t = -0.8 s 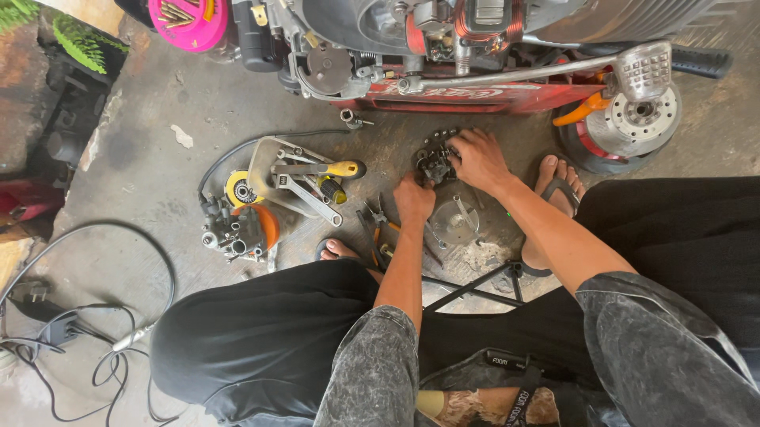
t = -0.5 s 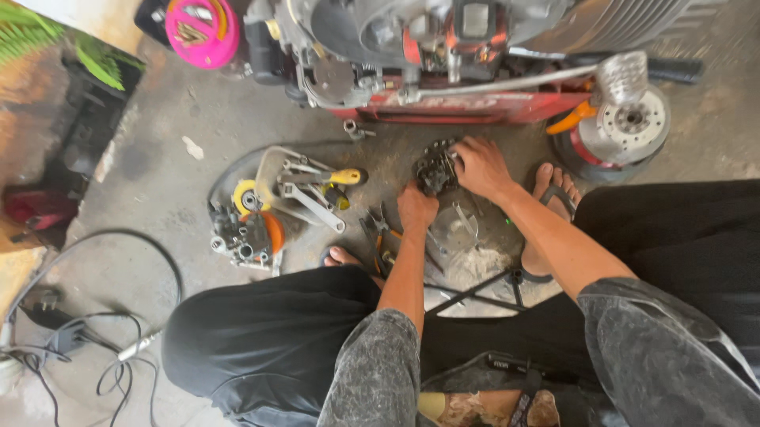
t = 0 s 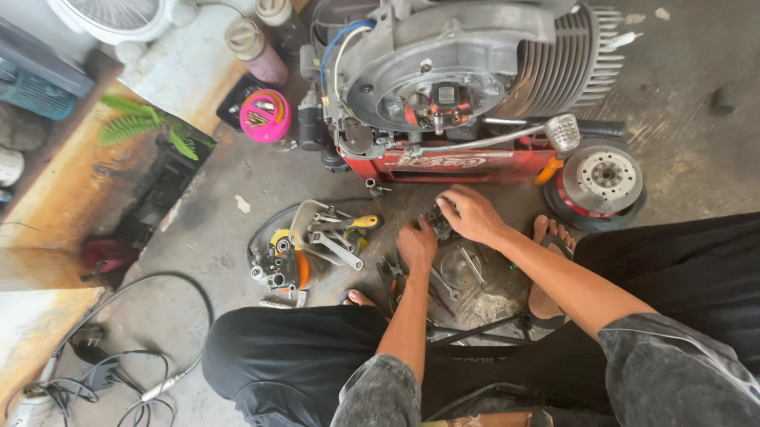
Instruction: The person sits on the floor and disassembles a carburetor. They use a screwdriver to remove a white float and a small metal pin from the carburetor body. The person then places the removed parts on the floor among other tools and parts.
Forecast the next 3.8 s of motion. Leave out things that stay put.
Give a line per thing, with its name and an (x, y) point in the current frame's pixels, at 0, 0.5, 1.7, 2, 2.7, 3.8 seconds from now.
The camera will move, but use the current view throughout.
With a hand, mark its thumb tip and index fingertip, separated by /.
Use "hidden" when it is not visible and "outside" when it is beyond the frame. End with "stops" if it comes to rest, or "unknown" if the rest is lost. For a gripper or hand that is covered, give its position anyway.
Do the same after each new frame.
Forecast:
yellow and black screwdriver: (355, 240) (355, 240) (355, 240) (350, 237) (370, 204) (564, 45)
dark metal carburetor body: (439, 223) hidden (427, 229) (427, 229) (427, 229) (449, 236)
left hand: (420, 218)/(421, 226) (390, 195)/(447, 172) (209, 288)/(221, 272) (197, 293)/(209, 277) (301, 254)/(298, 232) (442, 261)/(447, 229)
right hand: (441, 202)/(440, 199) (467, 171)/(448, 142) (373, 251)/(369, 233) (359, 252)/(349, 241) (369, 207)/(363, 183) (531, 223)/outside

